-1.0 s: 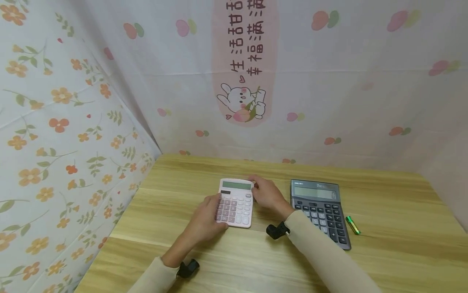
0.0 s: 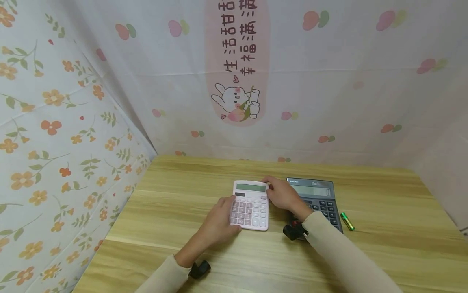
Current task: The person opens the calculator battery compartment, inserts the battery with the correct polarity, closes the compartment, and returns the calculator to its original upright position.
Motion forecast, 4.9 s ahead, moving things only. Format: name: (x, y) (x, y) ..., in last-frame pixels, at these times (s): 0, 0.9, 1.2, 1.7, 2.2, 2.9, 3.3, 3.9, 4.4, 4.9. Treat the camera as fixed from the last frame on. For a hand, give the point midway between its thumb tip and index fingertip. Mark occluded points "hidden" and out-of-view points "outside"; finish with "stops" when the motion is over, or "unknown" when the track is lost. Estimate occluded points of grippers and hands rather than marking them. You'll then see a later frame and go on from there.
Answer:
pink calculator: (250, 205) (251, 206) (251, 206) (251, 204) (249, 200) (245, 193) (243, 192) (248, 194) (249, 196) (248, 204)
left hand: (240, 212) (239, 218) (240, 219) (240, 216) (237, 207) (231, 196) (230, 194) (237, 199) (233, 211) (233, 214)
right hand: (266, 187) (268, 187) (268, 187) (269, 187) (269, 186) (267, 187) (266, 189) (267, 185) (266, 190) (267, 197)

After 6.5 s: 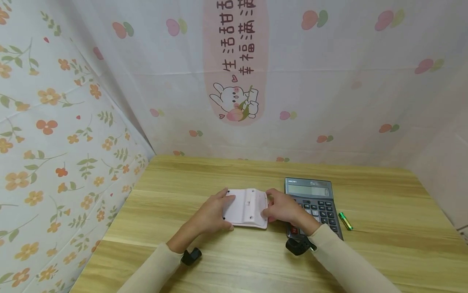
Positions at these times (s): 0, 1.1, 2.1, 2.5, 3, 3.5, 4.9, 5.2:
left hand: (236, 213) (233, 214) (245, 210) (251, 208) stops
right hand: (266, 206) (261, 207) (251, 205) (247, 205) (245, 204) (245, 206) (250, 207) (253, 205)

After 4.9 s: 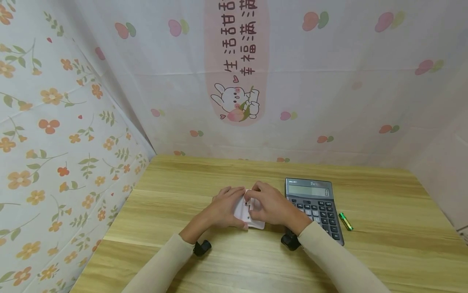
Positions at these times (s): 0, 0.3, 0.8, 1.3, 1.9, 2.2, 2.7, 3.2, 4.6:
pink battery cover: (253, 203) (255, 202) (260, 201) (271, 200) (299, 201) (318, 204) (345, 211) (369, 218) (370, 221)
right hand: (250, 207) (253, 205) (259, 200) (271, 200) (299, 202) (318, 204) (347, 211) (369, 219) (366, 222)

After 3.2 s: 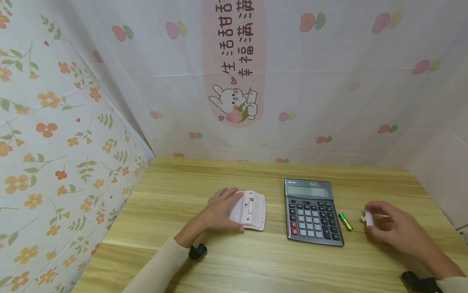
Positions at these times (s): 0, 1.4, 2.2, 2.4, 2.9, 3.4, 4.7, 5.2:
green and gold battery: (345, 222) (345, 222) (345, 222) (345, 222) (345, 222) (346, 222) (340, 214) (322, 212)
right hand: (368, 219) (365, 222) (349, 223) (347, 224) (345, 224) (346, 225) (340, 218) (323, 215)

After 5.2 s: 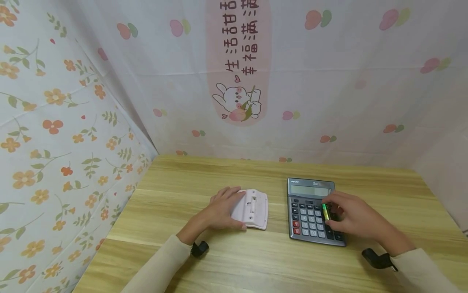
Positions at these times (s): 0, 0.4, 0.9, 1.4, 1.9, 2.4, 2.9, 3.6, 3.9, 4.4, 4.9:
green and gold battery: (325, 212) (312, 211) (293, 211) (276, 210) (263, 206) (258, 204) (257, 203) (256, 197) (254, 197) (254, 199) (254, 204)
right hand: (326, 215) (314, 213) (295, 213) (279, 212) (264, 208) (257, 206) (256, 205) (257, 195) (255, 193) (256, 195) (255, 199)

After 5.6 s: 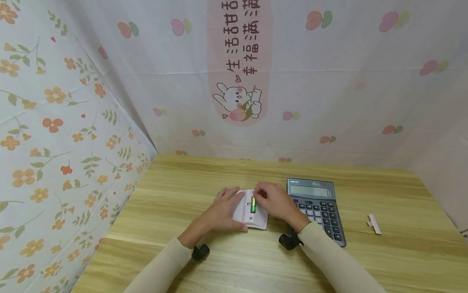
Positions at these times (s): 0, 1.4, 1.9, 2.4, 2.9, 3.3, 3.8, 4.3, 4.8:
right hand: (256, 197) (256, 202) (257, 202) (257, 203) (258, 207) (266, 210) (293, 210) (329, 216) (368, 221)

